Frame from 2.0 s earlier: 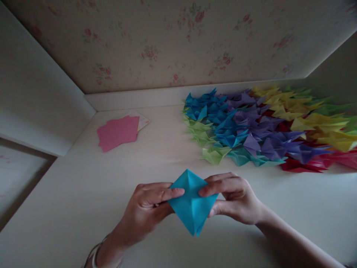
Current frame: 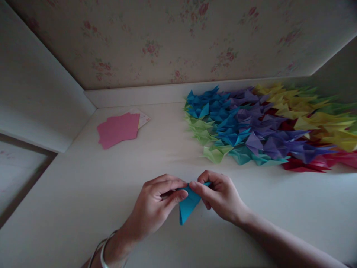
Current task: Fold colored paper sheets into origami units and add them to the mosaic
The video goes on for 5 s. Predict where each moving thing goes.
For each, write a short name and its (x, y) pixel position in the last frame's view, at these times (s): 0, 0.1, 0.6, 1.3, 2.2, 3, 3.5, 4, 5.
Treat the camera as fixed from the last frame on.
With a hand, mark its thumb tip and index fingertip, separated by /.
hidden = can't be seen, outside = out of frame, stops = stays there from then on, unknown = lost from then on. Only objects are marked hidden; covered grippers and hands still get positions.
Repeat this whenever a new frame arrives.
blue folded origami paper: (189, 202) (189, 200) (184, 198) (189, 186) (187, 188) (186, 190) (186, 188) (187, 192) (183, 194)
left hand: (187, 191)/(191, 189) (186, 191)/(190, 188) (180, 183)/(179, 189) (194, 195)/(190, 182) (186, 187)/(184, 201) (185, 183)/(182, 198) (183, 181)/(179, 198) (185, 184)/(176, 201) (177, 179)/(177, 193)
right hand: (190, 182)/(198, 193) (191, 181)/(199, 192) (190, 188)/(195, 195) (193, 184)/(200, 189) (191, 184)/(185, 184) (189, 182)/(182, 188) (193, 177)/(183, 179) (194, 177)/(186, 176) (190, 184)/(188, 204)

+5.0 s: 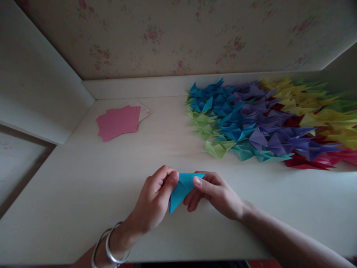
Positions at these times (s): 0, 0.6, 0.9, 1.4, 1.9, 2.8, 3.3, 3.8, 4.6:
blue folded origami paper: (183, 188) (184, 191) (186, 190) (190, 187) (189, 186) (194, 173) (193, 179) (189, 183) (188, 184)
left hand: (178, 173)/(177, 187) (181, 174)/(177, 190) (181, 174)/(178, 190) (180, 176)/(180, 189) (180, 174)/(179, 186) (186, 185)/(188, 162) (194, 193)/(197, 170) (194, 188)/(198, 173) (178, 184)/(193, 174)
right hand: (190, 178)/(187, 198) (185, 181)/(198, 223) (184, 183)/(197, 227) (178, 196)/(195, 236) (177, 215)/(190, 238) (191, 195)/(205, 205) (193, 210)/(203, 215) (187, 201)/(198, 204) (199, 187)/(189, 172)

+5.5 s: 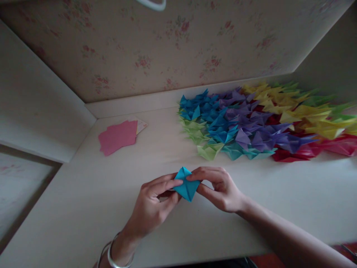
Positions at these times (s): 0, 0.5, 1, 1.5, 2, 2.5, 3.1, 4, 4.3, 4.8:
blue folded origami paper: (186, 185) (183, 183) (182, 181) (183, 177) (180, 177) (181, 184) (181, 176) (182, 174) (183, 174) (181, 179)
left hand: (177, 193)/(185, 183) (179, 193)/(182, 182) (174, 185)/(179, 183) (178, 181)/(180, 170) (173, 179)/(177, 169) (175, 190)/(168, 164) (174, 185)/(182, 173) (170, 179)/(173, 175) (173, 176)/(173, 173) (176, 175)/(177, 164)
right hand: (195, 185)/(185, 184) (192, 186)/(190, 180) (190, 181)/(188, 182) (189, 176)/(188, 177) (186, 177)/(186, 175) (191, 178)/(191, 171) (190, 180)/(183, 176) (191, 173)/(188, 172) (191, 172)/(189, 173) (186, 176)/(185, 176)

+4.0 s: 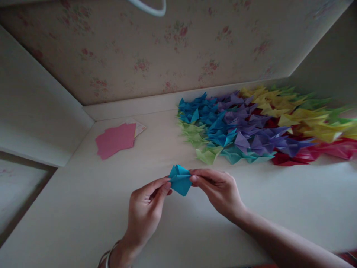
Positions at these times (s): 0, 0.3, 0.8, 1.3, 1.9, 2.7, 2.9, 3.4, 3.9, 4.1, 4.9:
blue folded origami paper: (180, 179) (181, 179) (179, 184) (175, 183) (177, 184) (178, 181) (177, 181) (177, 184) (177, 186) (177, 186) (179, 194)
left hand: (169, 184)/(172, 180) (171, 181)/(171, 178) (175, 181)/(175, 168) (168, 178)/(169, 168) (171, 180)/(170, 169) (172, 187)/(174, 180) (171, 189)/(174, 180) (179, 189)/(176, 178) (169, 182)/(172, 171) (171, 181)/(174, 169) (177, 183)/(179, 178)
right hand: (190, 178)/(187, 177) (190, 177)/(188, 178) (185, 181)/(183, 181) (184, 179)/(187, 177) (185, 180)/(184, 178) (188, 180)/(186, 179) (190, 181)/(187, 181) (187, 181)/(187, 177) (185, 183)/(182, 181) (186, 186)/(181, 186) (181, 183)/(176, 183)

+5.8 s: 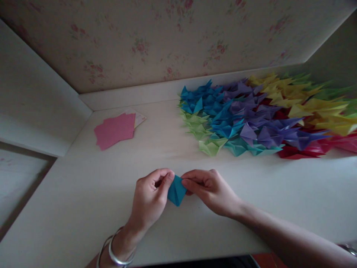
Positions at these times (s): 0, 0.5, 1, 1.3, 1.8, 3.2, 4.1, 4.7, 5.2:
blue folded origami paper: (177, 190) (184, 174) (181, 176) (184, 174) (185, 172) (180, 180) (183, 180) (186, 188) (187, 187)
left hand: (175, 174)/(177, 178) (174, 181)/(177, 173) (171, 174)/(174, 175) (175, 177)/(177, 178) (175, 177)/(174, 175) (172, 172)/(175, 167) (175, 179)/(178, 190) (177, 186)/(182, 180) (176, 182)/(182, 180)
right hand: (183, 182)/(178, 187) (192, 167)/(186, 162) (191, 177)/(186, 174) (192, 171)/(189, 172) (192, 167)/(195, 168) (195, 172)/(185, 166) (192, 178)/(184, 183) (195, 181)/(189, 181) (196, 182)/(193, 186)

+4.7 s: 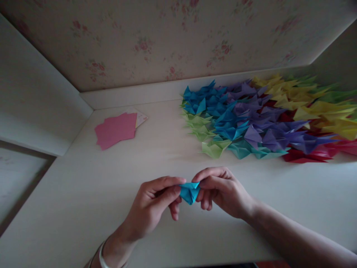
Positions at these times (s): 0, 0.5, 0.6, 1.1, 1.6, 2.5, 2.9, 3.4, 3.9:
blue folded origami paper: (190, 192) (191, 191) (187, 185) (189, 186) (187, 189) (187, 180) (187, 182) (186, 180) (185, 184)
left hand: (180, 190)/(186, 183) (180, 186)/(185, 183) (179, 182)/(184, 176) (176, 188)/(187, 188) (177, 192)/(189, 189) (182, 184)/(185, 174) (183, 188)/(187, 194) (175, 179)/(178, 173) (184, 193)/(183, 183)
right hand: (199, 184)/(193, 185) (200, 186)/(197, 190) (196, 185)/(193, 186) (187, 191)/(182, 184) (192, 192)/(184, 191) (187, 178)/(184, 185) (187, 179)/(187, 190) (194, 175)/(189, 174) (191, 182)/(184, 176)

